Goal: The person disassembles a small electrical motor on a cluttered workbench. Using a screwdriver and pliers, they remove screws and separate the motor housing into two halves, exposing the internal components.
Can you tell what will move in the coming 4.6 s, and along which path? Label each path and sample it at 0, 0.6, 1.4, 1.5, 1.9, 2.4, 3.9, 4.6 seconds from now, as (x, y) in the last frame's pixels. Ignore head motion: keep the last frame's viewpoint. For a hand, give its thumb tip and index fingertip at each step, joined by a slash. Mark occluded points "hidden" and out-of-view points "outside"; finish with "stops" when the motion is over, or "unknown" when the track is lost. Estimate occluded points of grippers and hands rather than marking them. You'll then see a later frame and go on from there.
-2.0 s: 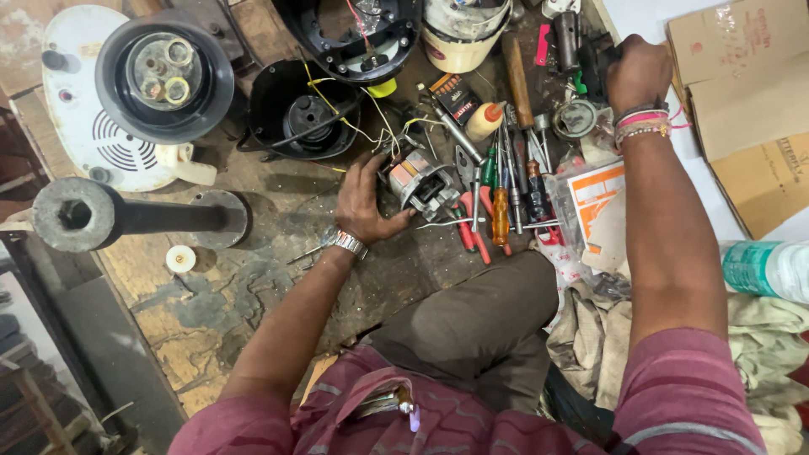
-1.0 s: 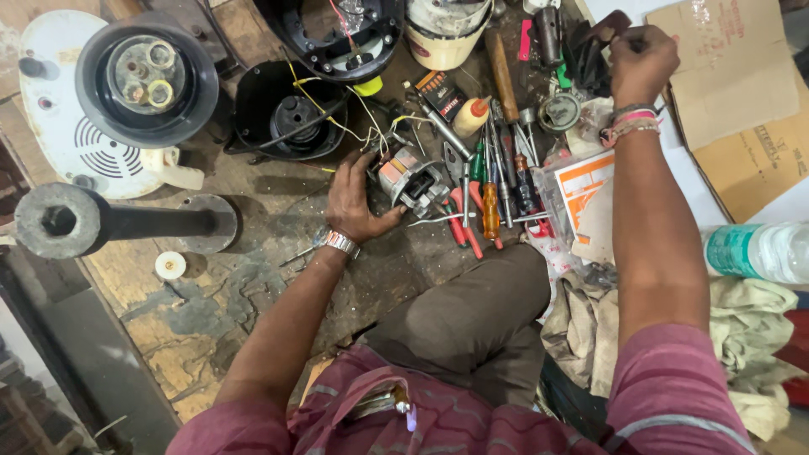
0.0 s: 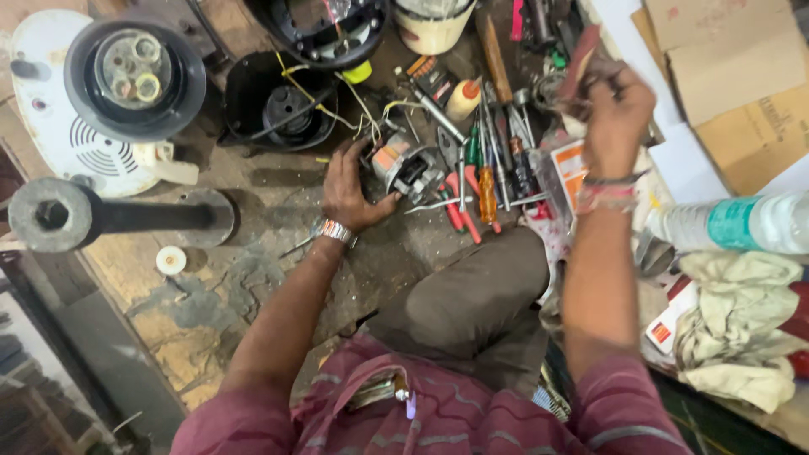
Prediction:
reddish-brown sandpaper piece: (580, 63) (477, 179) (441, 204) (446, 196) (437, 191) hidden (459, 200) hidden
right hand: (594, 77)/(590, 67) (478, 189)/(480, 173) (428, 205)/(435, 192) (434, 198)/(444, 185) (436, 187)/(442, 188) (433, 194)/(439, 190) (451, 200)/(459, 195) (430, 197)/(435, 193)

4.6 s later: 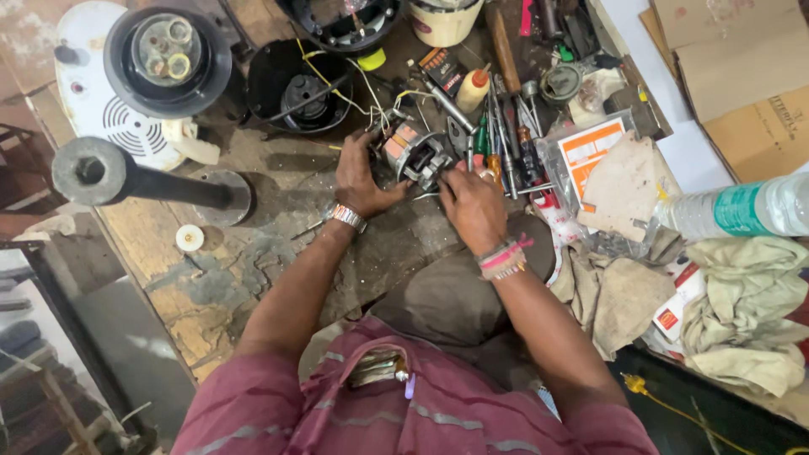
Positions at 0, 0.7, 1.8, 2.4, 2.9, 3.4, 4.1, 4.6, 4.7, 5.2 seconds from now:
small electric motor: (416, 154) (418, 155) (422, 157) (421, 155) (421, 156) (412, 144) (425, 129) stops
reddish-brown sandpaper piece: hidden hidden (475, 182) (469, 176) (469, 175) (489, 156) (476, 159) (461, 161) (460, 160) (478, 151)
left hand: (406, 178)/(371, 129) (407, 180)/(373, 131) (412, 184)/(378, 134) (412, 183)/(377, 134) (412, 183)/(378, 133) (410, 165)/(370, 111) (429, 130)/(403, 96) stops
right hand: (442, 183)/(447, 179) (445, 184)/(450, 179) (485, 182)/(480, 173) (479, 186)/(477, 171) (464, 192)/(463, 181) (484, 173)/(481, 166) (475, 173)/(472, 162) (470, 177)/(464, 167) (468, 172)/(465, 162) (492, 155)/(486, 139)

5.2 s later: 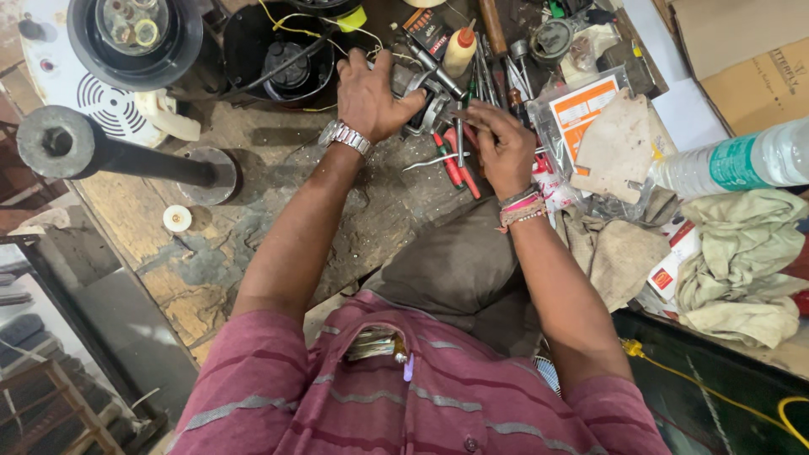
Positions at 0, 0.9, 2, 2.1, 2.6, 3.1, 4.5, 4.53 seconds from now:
reddish-brown sandpaper piece: (470, 119) (445, 123) (432, 146) (431, 145) (433, 142) (434, 140) hidden hidden
right hand: (485, 123)/(479, 105) (447, 130)/(451, 120) (431, 125)/(436, 128) (433, 128)/(440, 127) (437, 128)/(443, 127) (438, 118)/(446, 123) (439, 134)/(437, 127) (440, 138)/(437, 130)

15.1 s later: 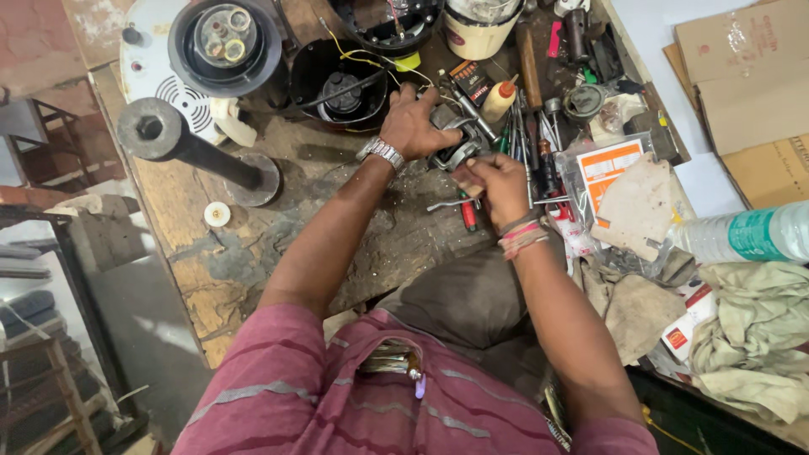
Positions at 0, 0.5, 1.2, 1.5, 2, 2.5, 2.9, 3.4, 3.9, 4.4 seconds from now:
reddish-brown sandpaper piece: (469, 178) (474, 183) hidden hidden hidden hidden hidden (488, 189) (474, 185) hidden
right hand: (469, 161)/(469, 163) (473, 165)/(477, 169) (474, 176)/(481, 176) (473, 176)/(476, 175) (469, 167)/(473, 167) (474, 164)/(479, 164) (471, 177)/(478, 175) (486, 187)/(492, 183) (478, 182)/(484, 176) (467, 172)/(476, 173)

